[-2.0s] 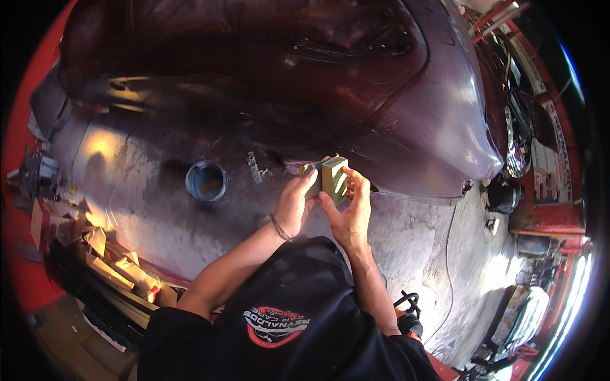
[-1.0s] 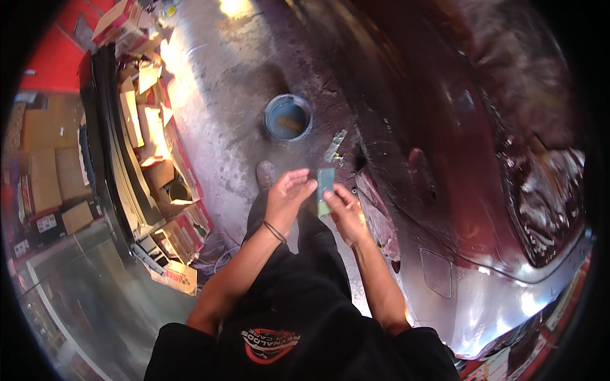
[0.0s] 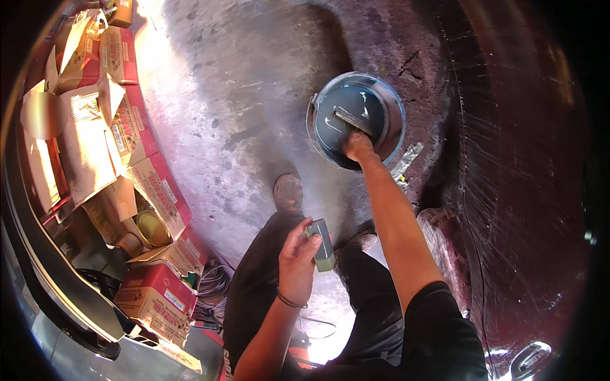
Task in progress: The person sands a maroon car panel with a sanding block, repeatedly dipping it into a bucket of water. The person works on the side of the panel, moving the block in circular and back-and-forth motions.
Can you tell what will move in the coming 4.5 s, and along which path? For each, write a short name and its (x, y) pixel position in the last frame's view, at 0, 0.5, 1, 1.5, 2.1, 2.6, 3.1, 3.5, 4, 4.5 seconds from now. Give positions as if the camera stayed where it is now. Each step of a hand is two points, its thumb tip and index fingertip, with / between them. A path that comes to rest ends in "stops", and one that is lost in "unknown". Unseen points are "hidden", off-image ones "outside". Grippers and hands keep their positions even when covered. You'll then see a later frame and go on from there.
yellow-green sanding block with sandpaper: (321, 245) (482, 280) hidden hidden hidden hidden (570, 156) (552, 233) (528, 217) (508, 209)
left hand: (316, 238)/(310, 219) (410, 175)/(403, 163) unknown
right hand: (340, 138)/(346, 140) (428, 233)/(428, 208) unknown

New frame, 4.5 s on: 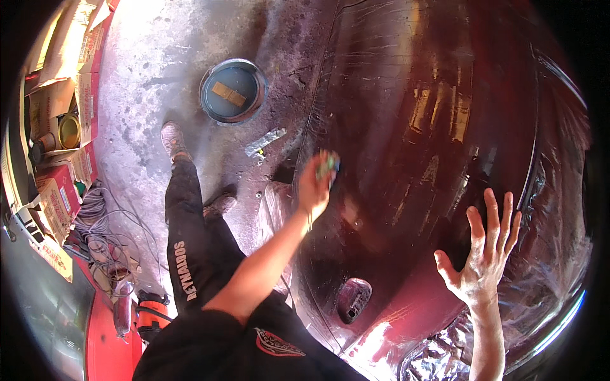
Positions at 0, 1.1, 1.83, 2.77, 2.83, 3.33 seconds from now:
yellow-green sanding block with sandpaper: (328, 168) (351, 119) (390, 136) (439, 75) (442, 80) (443, 46)
left hand: (329, 162)/(325, 151) (350, 124)/(344, 116) (384, 123)/(378, 134) (433, 83)/(441, 62) (431, 97)/(441, 72) (437, 65)/(438, 49)
right hand: (444, 242)/(474, 197) (444, 239)/(476, 193) (447, 230)/(470, 194) (448, 223)/(473, 192) stops

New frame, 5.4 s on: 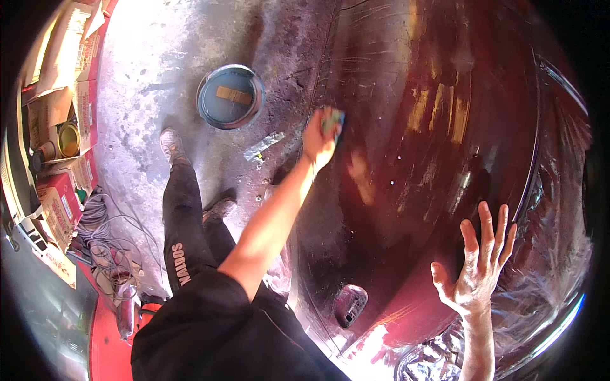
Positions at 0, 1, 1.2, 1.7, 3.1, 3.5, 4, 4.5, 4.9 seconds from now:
yellow-green sanding block with sandpaper: (334, 122) (324, 152) (321, 174) (322, 191) (387, 241) (430, 178) (455, 110) (426, 78) (398, 163)
left hand: (333, 126)/(331, 120) (322, 151)/(320, 140) (318, 171)/(315, 160) (321, 193)/(318, 181) (380, 239)/(388, 230) (418, 183)/(429, 172) (444, 122)/(451, 105) (427, 100)/(427, 90) (398, 174)/(398, 149)
right hand: (442, 260)/(468, 220) (443, 262)/(469, 223) (442, 261)/(473, 219) (441, 261)/(471, 222) (439, 256)/(465, 223) (436, 256)/(465, 223) (434, 258)/(465, 223) (435, 260)/(461, 227) (426, 260)/(448, 232)

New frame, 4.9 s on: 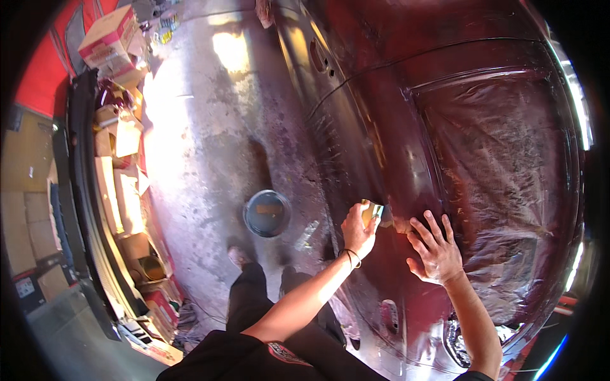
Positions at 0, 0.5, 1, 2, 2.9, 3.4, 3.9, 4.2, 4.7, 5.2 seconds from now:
yellow-green sanding block with sandpaper: (372, 212) (292, 138) (237, 95) (256, 201) (260, 307) (283, 268) (298, 242) (274, 225) (272, 213) (293, 219)
left hand: (375, 219)/(367, 205) (297, 138)/(290, 125) (245, 99)/(243, 89) (258, 195)/(266, 196) (298, 183)/(318, 192) unknown
right hand: (412, 260)/(413, 237) (408, 260)/(406, 242) (275, 190)/(279, 188) (248, 216)/(241, 212) (259, 302)/(274, 298) unknown

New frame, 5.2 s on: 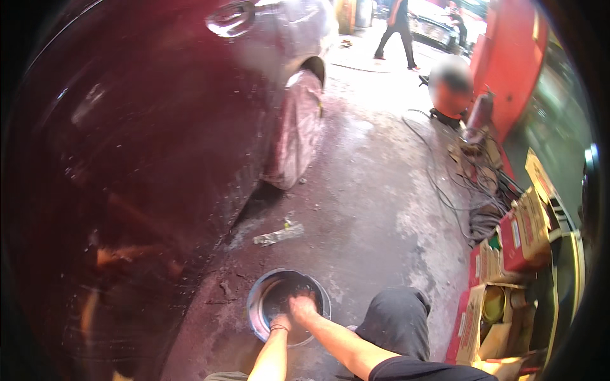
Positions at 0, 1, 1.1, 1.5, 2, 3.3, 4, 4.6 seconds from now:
yellow-green sanding block with sandpaper: (268, 262) (137, 108) (173, 73) (148, 91) (159, 94) (248, 49) (249, 116) (259, 84)
left hand: (287, 318)/(286, 316) (70, 111)/(88, 61) (70, 114)/(88, 64) (75, 141)/(92, 94) unknown
right hand: (290, 305)/(290, 297) (136, 117)/(152, 84) (163, 85)/(182, 57) (148, 95)/(171, 64) (157, 104)/(179, 71) (239, 56)/(259, 46) (241, 115)/(259, 101) (251, 91)/(269, 78)

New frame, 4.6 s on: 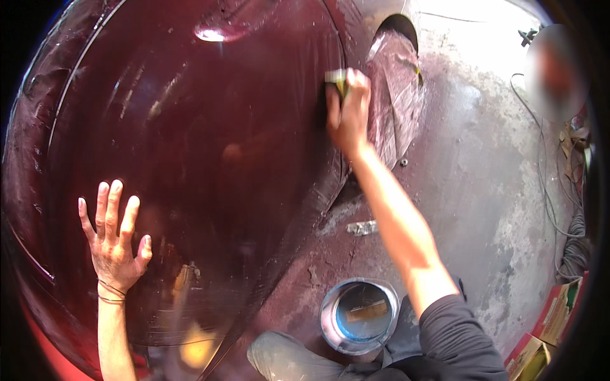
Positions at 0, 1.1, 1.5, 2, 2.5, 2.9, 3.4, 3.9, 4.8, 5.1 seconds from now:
yellow-green sanding block with sandpaper: (337, 82) (333, 136) (330, 122) (322, 111) (317, 86) (269, 126) (237, 118) (230, 79) (251, 132) (310, 56)
right hand: (329, 92)/(348, 73) (316, 140)/(341, 132) (312, 132)/(336, 119) (307, 125)/(327, 107) (308, 99)/(330, 80) (261, 144)/(273, 114) (247, 128)/(252, 97) (232, 95)/(240, 66) (253, 137)/(263, 104) (307, 69)/(324, 46)

